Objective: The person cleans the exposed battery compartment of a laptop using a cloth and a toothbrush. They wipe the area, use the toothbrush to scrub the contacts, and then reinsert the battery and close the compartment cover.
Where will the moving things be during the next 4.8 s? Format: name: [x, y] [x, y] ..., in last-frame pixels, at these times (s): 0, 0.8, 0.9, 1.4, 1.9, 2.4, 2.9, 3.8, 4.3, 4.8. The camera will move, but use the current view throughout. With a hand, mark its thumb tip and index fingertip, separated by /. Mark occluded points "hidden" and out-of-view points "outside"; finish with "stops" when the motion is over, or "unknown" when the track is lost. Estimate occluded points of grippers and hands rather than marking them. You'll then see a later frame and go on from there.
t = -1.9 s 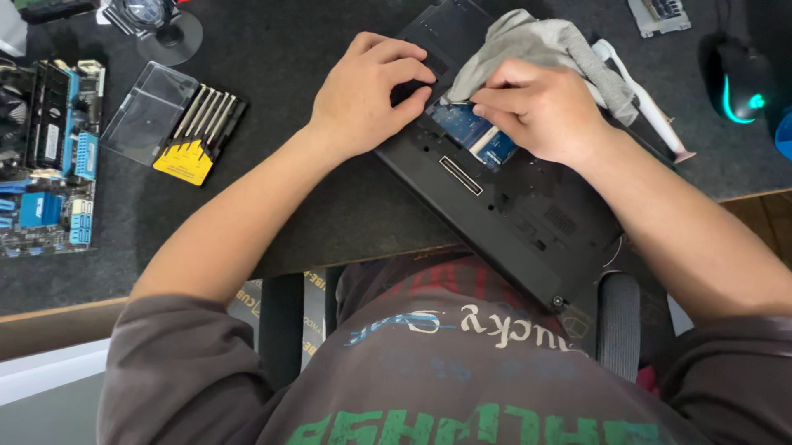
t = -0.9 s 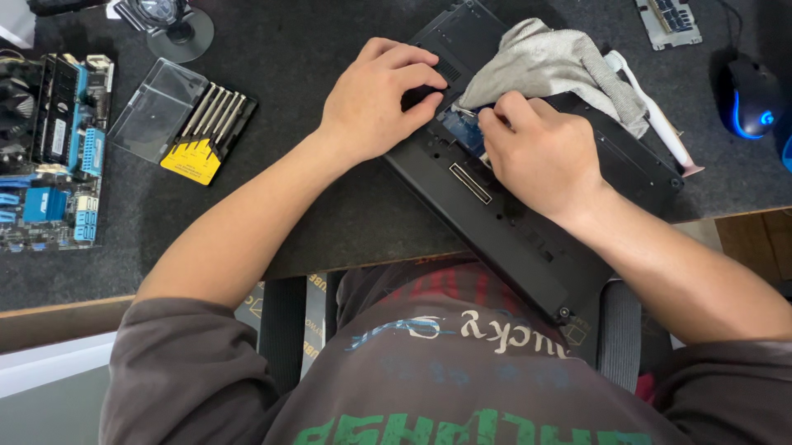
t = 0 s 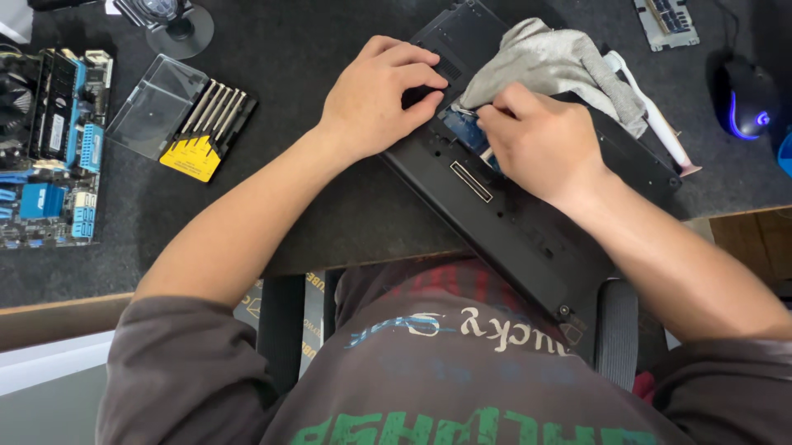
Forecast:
grey cleaning cloth: [551, 64] [551, 64] [551, 64] [551, 64] [604, 46] [562, 54] [554, 72] [526, 133] [602, 164] [289, 131]
metal tweezers: hidden [486, 106] [487, 103] [643, 37] [655, 48] [655, 48] [655, 48] [655, 48] [655, 48] [632, 39]
black laptop: [530, 171] [530, 171] [530, 171] [530, 171] [530, 171] [530, 171] [530, 171] [527, 164] [531, 154] [531, 154]
left hand: [437, 93]/[443, 85] [435, 93]/[442, 85] [436, 94]/[443, 85] [436, 92]/[444, 85] [437, 92]/[444, 85] [436, 93]/[443, 86] [434, 96]/[441, 88] [432, 109]/[434, 96] [482, 118]/[502, 110] [462, 112]/[456, 71]
right hand: [506, 109]/[504, 133] [501, 99]/[525, 117] [506, 93]/[514, 108] [637, 45]/[640, 39] [481, 118]/[467, 73] [585, 40]/[573, 41] [579, 126]/[544, 88] [532, 117]/[505, 90] [594, 128]/[570, 71] [623, 49]/[649, 24]

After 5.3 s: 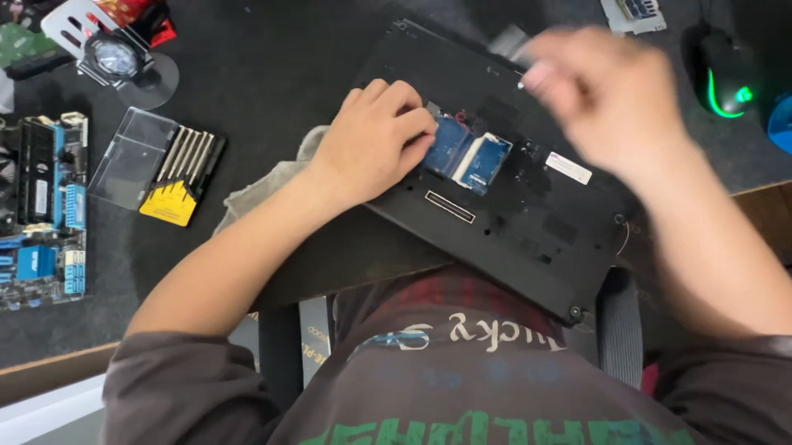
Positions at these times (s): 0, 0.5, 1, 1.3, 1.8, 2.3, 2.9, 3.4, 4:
grey cleaning cloth: [266, 188] [269, 185] [267, 181] [271, 180] [271, 178] [277, 169] stops
metal tweezers: [526, 57] [460, 124] [454, 120] [455, 116] [449, 116] stops
left hand: [430, 134]/[424, 134] [422, 152]/[416, 152] [425, 149]/[429, 134] [423, 155]/[423, 139] [425, 151]/[425, 137] [421, 138]/[435, 125] stops
right hand: [533, 71]/[527, 51] [477, 136]/[473, 123] [478, 134]/[475, 125] [480, 134]/[478, 123] [471, 131]/[470, 125] [489, 124]/[469, 126] [478, 104]/[459, 111] [485, 106]/[466, 108] [484, 108]/[463, 114]

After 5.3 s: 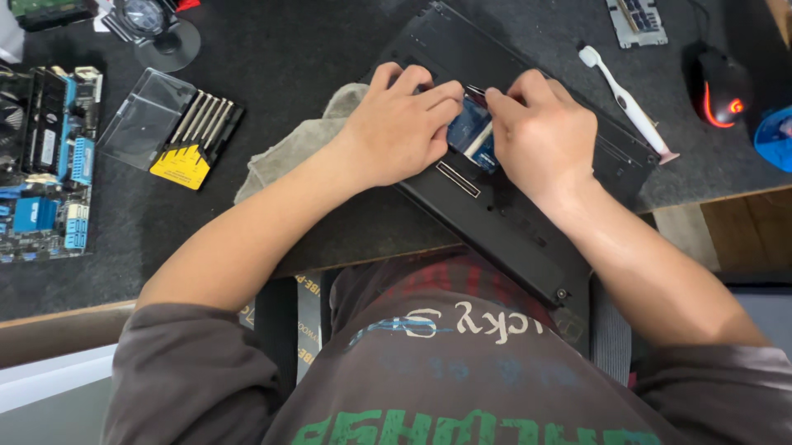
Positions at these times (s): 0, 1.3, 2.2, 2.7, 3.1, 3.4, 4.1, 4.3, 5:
metal tweezers: [478, 93] [468, 95] [470, 92] [470, 93] [468, 97] [466, 94] [471, 92] [469, 91] [459, 97]
left hand: [446, 125]/[451, 109] [439, 124]/[448, 107] [439, 124]/[451, 100] [441, 117]/[447, 97] [438, 113]/[448, 106] [439, 112]/[449, 102] [436, 112]/[445, 104] [436, 112]/[447, 102] [429, 115]/[427, 116]
right hand: [505, 96]/[486, 94] [504, 102]/[496, 120] [497, 94]/[482, 96] [499, 97]/[482, 96] [497, 102]/[478, 101] [507, 115]/[500, 128] [500, 93]/[480, 95] [497, 92]/[482, 101] [494, 106]/[472, 107]

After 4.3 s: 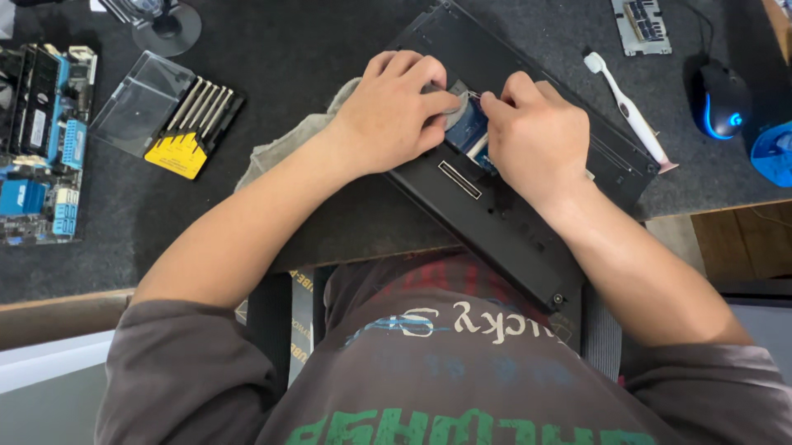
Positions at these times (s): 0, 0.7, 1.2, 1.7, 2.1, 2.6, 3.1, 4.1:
grey cleaning cloth: [290, 142] [295, 143] [283, 149] [278, 151] [353, 143] [301, 152] [330, 148] [368, 147]
metal tweezers: [476, 95] [467, 101] [482, 107] [601, 61] [682, 91] [672, 102] stops
left hand: [443, 114]/[454, 105] [436, 117]/[434, 118] [439, 124]/[437, 109] [439, 132]/[451, 126] [370, 76]/[393, 49] [319, 20]/[334, 22] [513, 138]/[511, 137] [500, 154]/[502, 143]
right hand: [505, 98]/[489, 105] [501, 112]/[479, 111] [509, 115]/[493, 114] [596, 72]/[609, 45] [685, 105]/[701, 78] [694, 99]/[699, 91] [691, 98]/[689, 100] [675, 117]/[679, 107]

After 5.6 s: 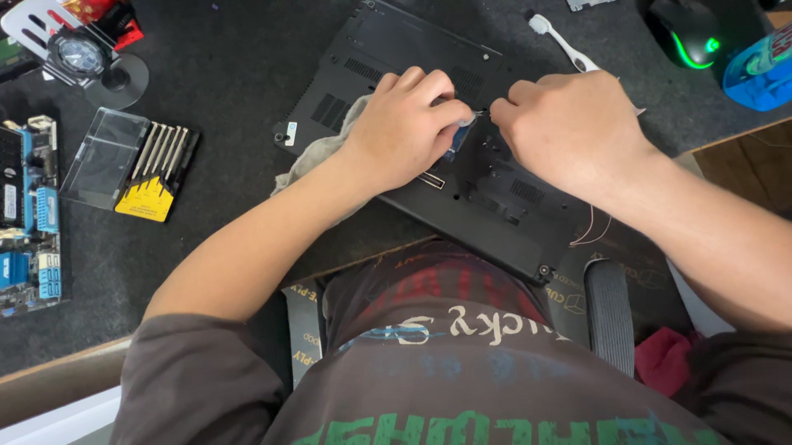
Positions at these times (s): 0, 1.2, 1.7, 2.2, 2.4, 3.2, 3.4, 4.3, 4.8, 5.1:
metal tweezers: [485, 112] [479, 113] [511, 90] [597, 20] [565, 30] [497, 62] [487, 78] [492, 148] [490, 130] [497, 138]
left hand: [452, 116]/[462, 120] [452, 123]/[450, 122] [450, 123]/[460, 126] [456, 122]/[466, 122] [457, 123]/[465, 122] [453, 123]/[463, 122] [451, 122]/[463, 122] [455, 127]/[463, 127] stops
right hand: [526, 114]/[535, 134] [526, 135]/[517, 146] [541, 111]/[526, 84] [579, 111]/outside [572, 34]/[552, 37] [496, 69]/[490, 106] [486, 77]/[485, 109] [491, 135]/[484, 143] [492, 141]/[495, 141] [495, 139]/[494, 142]

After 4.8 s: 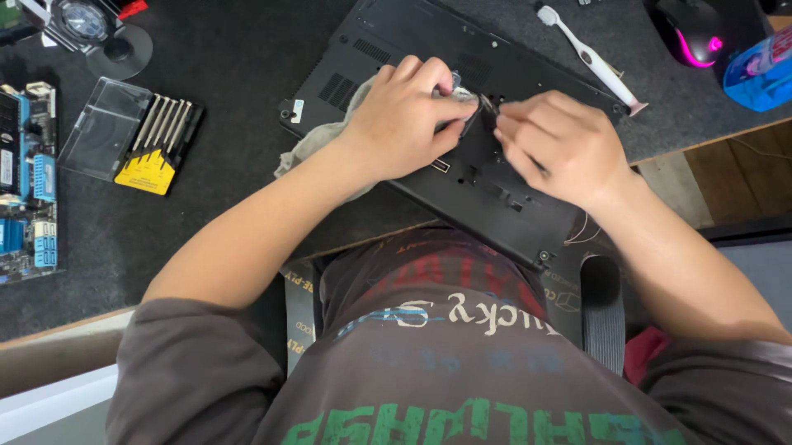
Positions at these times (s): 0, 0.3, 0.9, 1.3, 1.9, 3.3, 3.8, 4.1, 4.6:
metal tweezers: [497, 116] [504, 125] [490, 118] [515, 126] [509, 110] [524, 43] [542, 56] [530, 54] [496, 65]
left hand: [459, 119]/[469, 112] [458, 118]/[466, 116] [454, 116]/[458, 116] [456, 117]/[460, 108] [457, 117]/[459, 112] [450, 118]/[445, 122] [448, 116]/[454, 122] [449, 118]/[458, 121] [448, 118]/[451, 131]
right hand: [499, 127]/[501, 128] [502, 125]/[500, 129] [502, 121]/[493, 128] [502, 122]/[500, 127] [505, 113]/[499, 115] [496, 40]/[505, 57] [519, 60]/[529, 59] [511, 65]/[518, 62] [483, 71]/[493, 69]

